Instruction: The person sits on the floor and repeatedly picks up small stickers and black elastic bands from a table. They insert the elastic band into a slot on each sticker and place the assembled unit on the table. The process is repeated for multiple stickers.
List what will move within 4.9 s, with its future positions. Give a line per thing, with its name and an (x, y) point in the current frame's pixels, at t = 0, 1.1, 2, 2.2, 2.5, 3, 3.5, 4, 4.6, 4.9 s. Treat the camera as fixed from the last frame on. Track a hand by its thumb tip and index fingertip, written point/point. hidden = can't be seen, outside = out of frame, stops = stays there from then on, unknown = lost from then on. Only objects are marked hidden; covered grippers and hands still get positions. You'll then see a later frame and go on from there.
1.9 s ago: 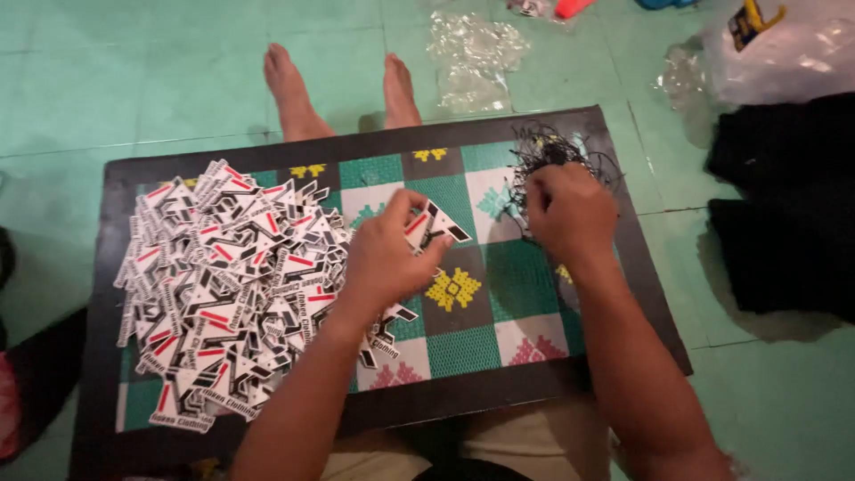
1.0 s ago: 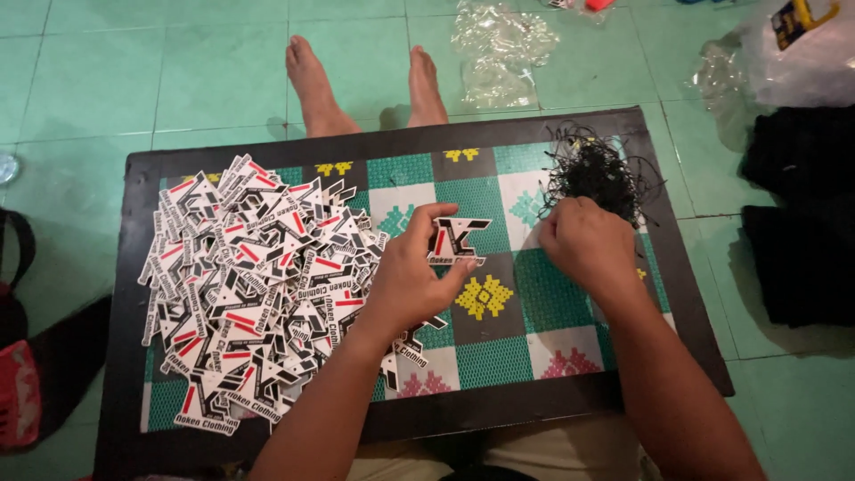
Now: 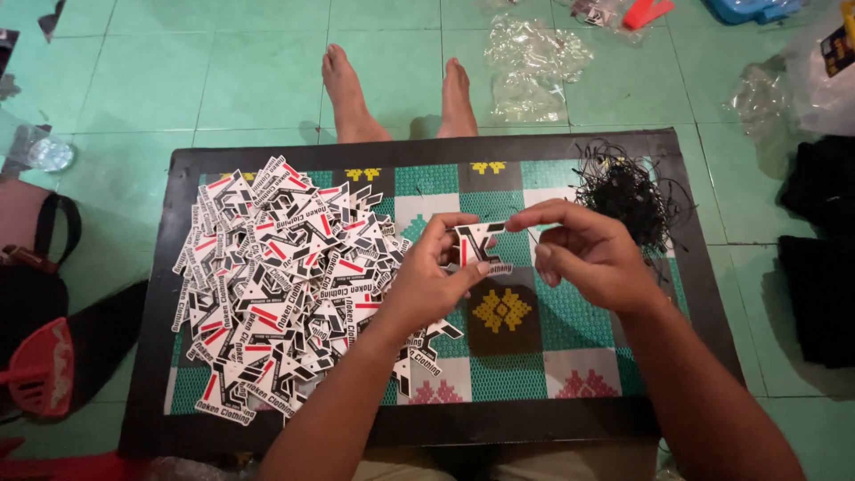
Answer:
white, black and red logo sticker: (480, 249) (470, 237) (489, 256) (488, 246) (495, 245) (508, 254) (503, 261) (503, 286) (501, 281) (493, 287)
thin black elastic band: (534, 242) hidden (509, 251) (546, 250) (539, 229) (522, 241) (524, 240) (517, 259) (511, 267) (490, 252)
left hand: (479, 270)/(472, 222) (476, 237)/(469, 238) (502, 273)/(504, 258) (490, 262)/(485, 223) (496, 263)/(487, 225) (504, 269)/(506, 236) (507, 271)/(514, 238) (505, 264)/(513, 250) (503, 265)/(501, 263) (463, 240)/(470, 248)
right hand: (540, 250)/(520, 222) (524, 276)/(513, 265) (517, 249)/(518, 242) (553, 225)/(551, 219) (541, 233)/(533, 220) (523, 241)/(524, 237) (528, 244)/(531, 229) (522, 262)/(520, 258) (514, 270)/(513, 265) (519, 269)/(515, 267)

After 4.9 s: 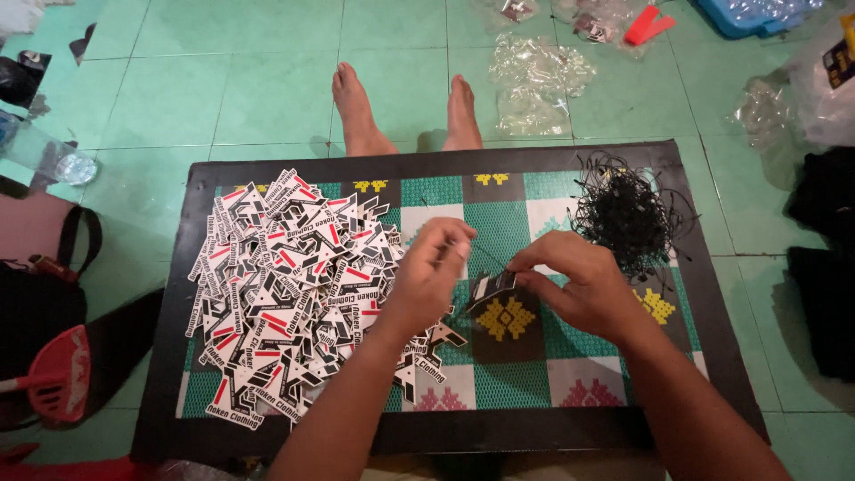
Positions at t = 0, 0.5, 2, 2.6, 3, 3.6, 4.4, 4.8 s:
white, black and red logo sticker: (490, 290) (498, 271) (502, 282) (508, 257) (501, 241) (492, 233) (495, 219) (490, 205)
thin black elastic band: (488, 255) (460, 234) (504, 249) (507, 195) hidden hidden hidden hidden
left hand: (461, 244)/(468, 252) (400, 218)/(405, 218) (497, 268)/(494, 251) (502, 272)/(492, 235) (502, 286)/(489, 251) (494, 277)/(484, 250) (495, 281)/(488, 251) (501, 285)/(489, 248)
right hand: (516, 272)/(511, 270) (523, 266)/(518, 258) (533, 238)/(502, 227) (514, 191)/(505, 174) (503, 176)/(493, 153) (506, 224)/(502, 207) (506, 208)/(504, 176) (492, 206)/(495, 170)

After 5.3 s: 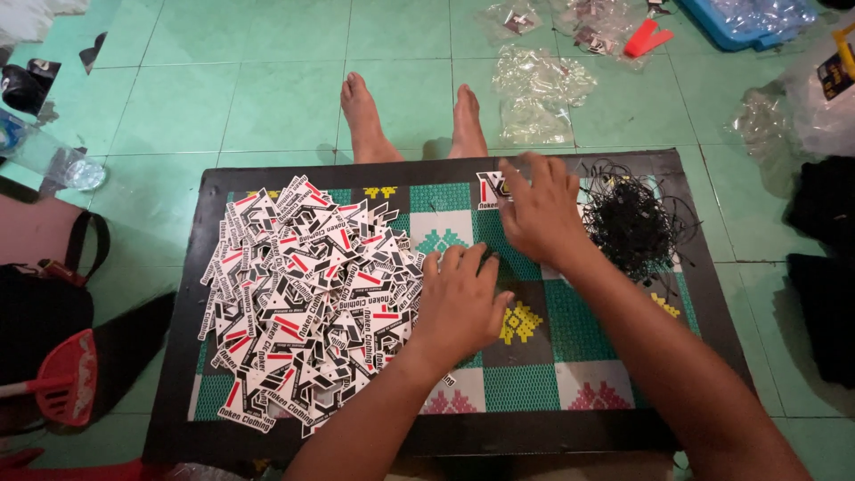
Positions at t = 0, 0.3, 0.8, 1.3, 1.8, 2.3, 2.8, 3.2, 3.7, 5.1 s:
white, black and red logo sticker: hidden hidden hidden hidden hidden (409, 252) (421, 251) (438, 256) (466, 245) (506, 265)
left hand: (511, 294)/(494, 259) (513, 294)/(493, 271) (477, 266)/(468, 250) (385, 254)/(379, 230) (406, 256)/(396, 237) (403, 260)/(393, 227) (430, 257)/(416, 229) (438, 258)/(415, 223) (470, 246)/(468, 234) (508, 261)/(503, 264)
right hand: (503, 200)/(502, 166) (492, 235)/(491, 200) (490, 238)/(495, 193) (477, 239)/(479, 205) (456, 260)/(450, 234) (441, 275)/(432, 250) (438, 269)/(432, 240) (456, 246)/(451, 236) (486, 237)/(490, 218) (585, 233)/(595, 235)

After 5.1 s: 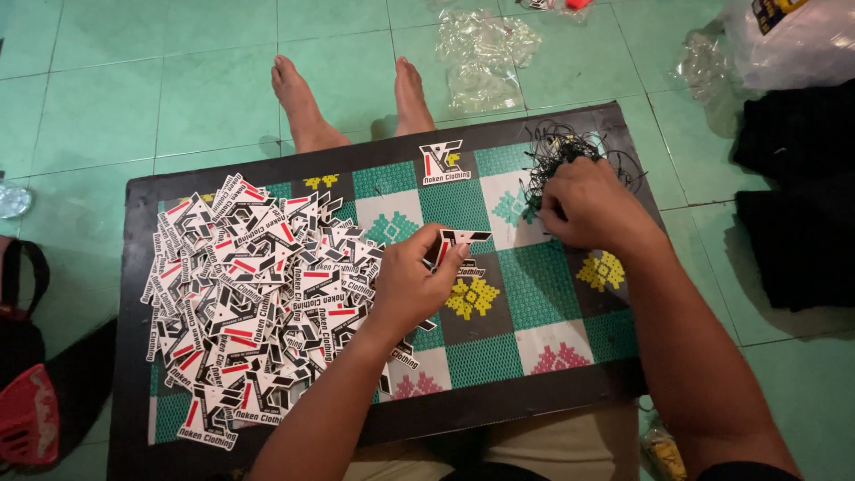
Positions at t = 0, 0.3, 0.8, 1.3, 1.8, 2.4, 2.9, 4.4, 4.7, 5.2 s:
white, black and red logo sticker: (461, 251) (458, 252) (464, 257) (445, 248) (476, 262) (494, 289) (444, 235) (470, 265) (474, 270) (476, 275)
thin black elastic band: hidden hidden (535, 226) (498, 228) (500, 246) (483, 241) (507, 226) (484, 242) (482, 244) (477, 248)
left hand: (461, 247)/(459, 250) (460, 250)/(458, 251) (464, 253)/(462, 261) (437, 234)/(443, 238) (470, 266)/(472, 261) (488, 293)/(485, 280) (442, 230)/(447, 236) (466, 242)/(480, 234) (469, 242)/(480, 232) (467, 250)/(479, 246)
right hand: (541, 206)/(552, 207) (566, 183)/(564, 186) (575, 184)/(565, 174) (515, 208)/(509, 203) (501, 210)/(475, 214) (486, 233)/(472, 224) (507, 197)/(514, 163) (485, 240)/(484, 227) (483, 246)/(484, 229) (481, 250)/(483, 236)

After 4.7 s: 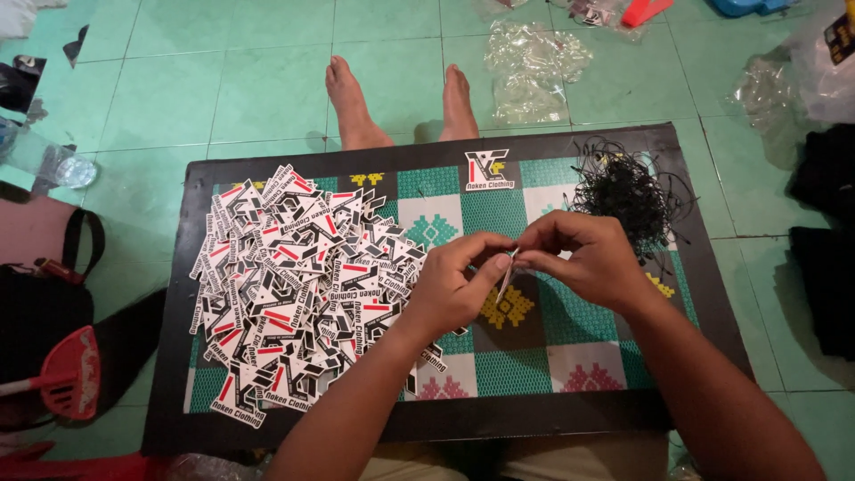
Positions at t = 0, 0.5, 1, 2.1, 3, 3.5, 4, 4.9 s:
white, black and red logo sticker: (506, 278) (508, 283) (504, 279) (505, 275) (502, 267) (501, 276) (500, 275) (496, 264)
thin black elastic band: (516, 253) (511, 256) (505, 257) (492, 244) (517, 237) (527, 230) (530, 227) (522, 243)
left hand: (504, 250)/(516, 240) (501, 258)/(513, 254) (487, 240)/(493, 242) (476, 232)/(471, 204) (513, 275)/(500, 247) (511, 268)/(506, 251) (512, 271)/(506, 251) (507, 262)/(503, 241)
right hand: (517, 255)/(520, 238) (515, 259)/(518, 246) (516, 266)/(521, 254) (513, 258)/(516, 250) (524, 231)/(497, 226) (565, 207)/(540, 179) (567, 208)/(552, 166) (520, 258)/(521, 185)

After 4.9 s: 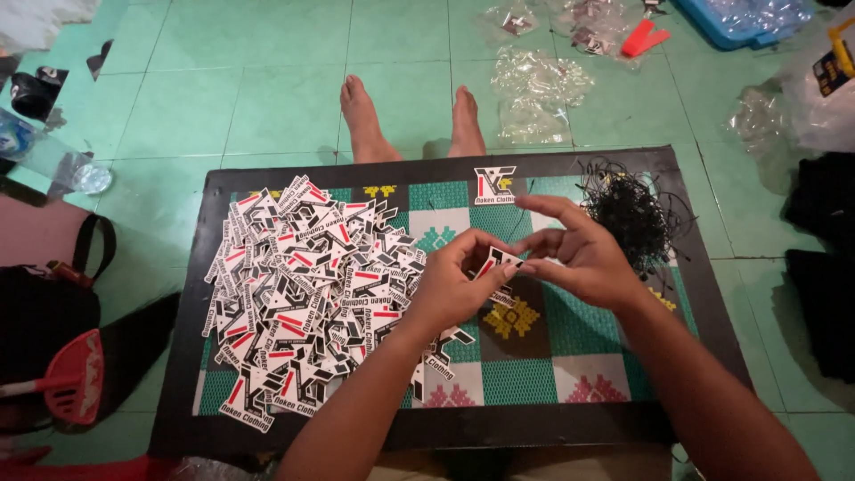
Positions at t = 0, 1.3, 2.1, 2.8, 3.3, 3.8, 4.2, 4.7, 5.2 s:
white, black and red logo sticker: (498, 274) (490, 186) stops
thin black elastic band: (524, 254) (493, 138) (488, 124) hidden hidden hidden hidden hidden hidden
white, black and red logo sticker: hidden hidden hidden hidden hidden hidden (398, 248) (430, 233) (496, 273)
left hand: (509, 272)/(506, 252) (508, 284)/(483, 231) (510, 283)/(485, 235) (510, 285)/(488, 237) (510, 285)/(487, 239) (506, 273)/(477, 229) (338, 197)/(341, 181) (436, 219)/(433, 205) (493, 268)/(495, 242)
right hand: (522, 268)/(523, 199) (504, 167)/(482, 119) (494, 161)/(483, 118) (495, 208)/(476, 193) (494, 200)/(476, 196) (492, 201)/(476, 184) (408, 253)/(399, 229) (451, 218)/(449, 209) (578, 211)/(581, 206)

